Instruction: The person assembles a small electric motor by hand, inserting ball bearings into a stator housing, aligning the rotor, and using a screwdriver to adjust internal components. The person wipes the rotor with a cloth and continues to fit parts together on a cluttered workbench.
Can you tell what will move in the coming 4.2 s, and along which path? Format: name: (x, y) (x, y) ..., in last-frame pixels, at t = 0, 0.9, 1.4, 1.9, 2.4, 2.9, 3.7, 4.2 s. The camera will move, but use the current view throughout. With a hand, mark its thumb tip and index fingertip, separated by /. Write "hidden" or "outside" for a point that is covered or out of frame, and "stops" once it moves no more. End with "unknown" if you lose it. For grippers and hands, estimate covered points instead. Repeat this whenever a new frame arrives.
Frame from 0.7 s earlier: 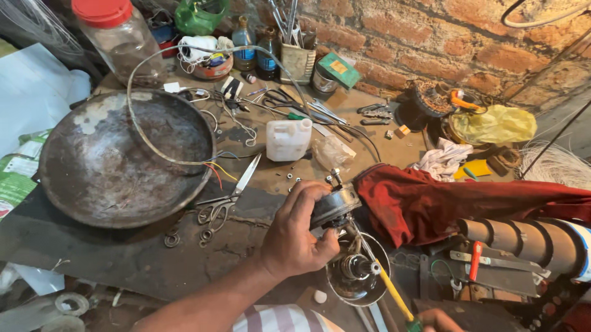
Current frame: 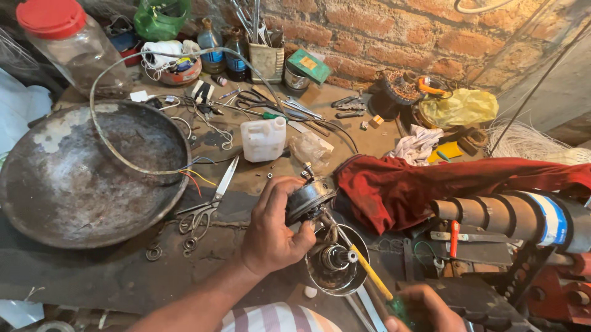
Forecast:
round metal motor housing: (309, 201) (308, 203) (304, 202) (297, 210) stops
yellow screwdriver with green handle: (371, 273) (377, 268) (379, 286) (355, 290) stops
left hand: (308, 220)/(300, 185) (308, 219)/(299, 188) (296, 217)/(293, 191) (289, 226)/(290, 197) (292, 227)/(290, 198) (289, 227)/(290, 199) stops
right hand: (395, 314)/(396, 294) (407, 317)/(411, 287) outside/(419, 316) outside/(392, 322) outside/(396, 320) outside/(393, 322) outside/(387, 317) outside/(396, 315)

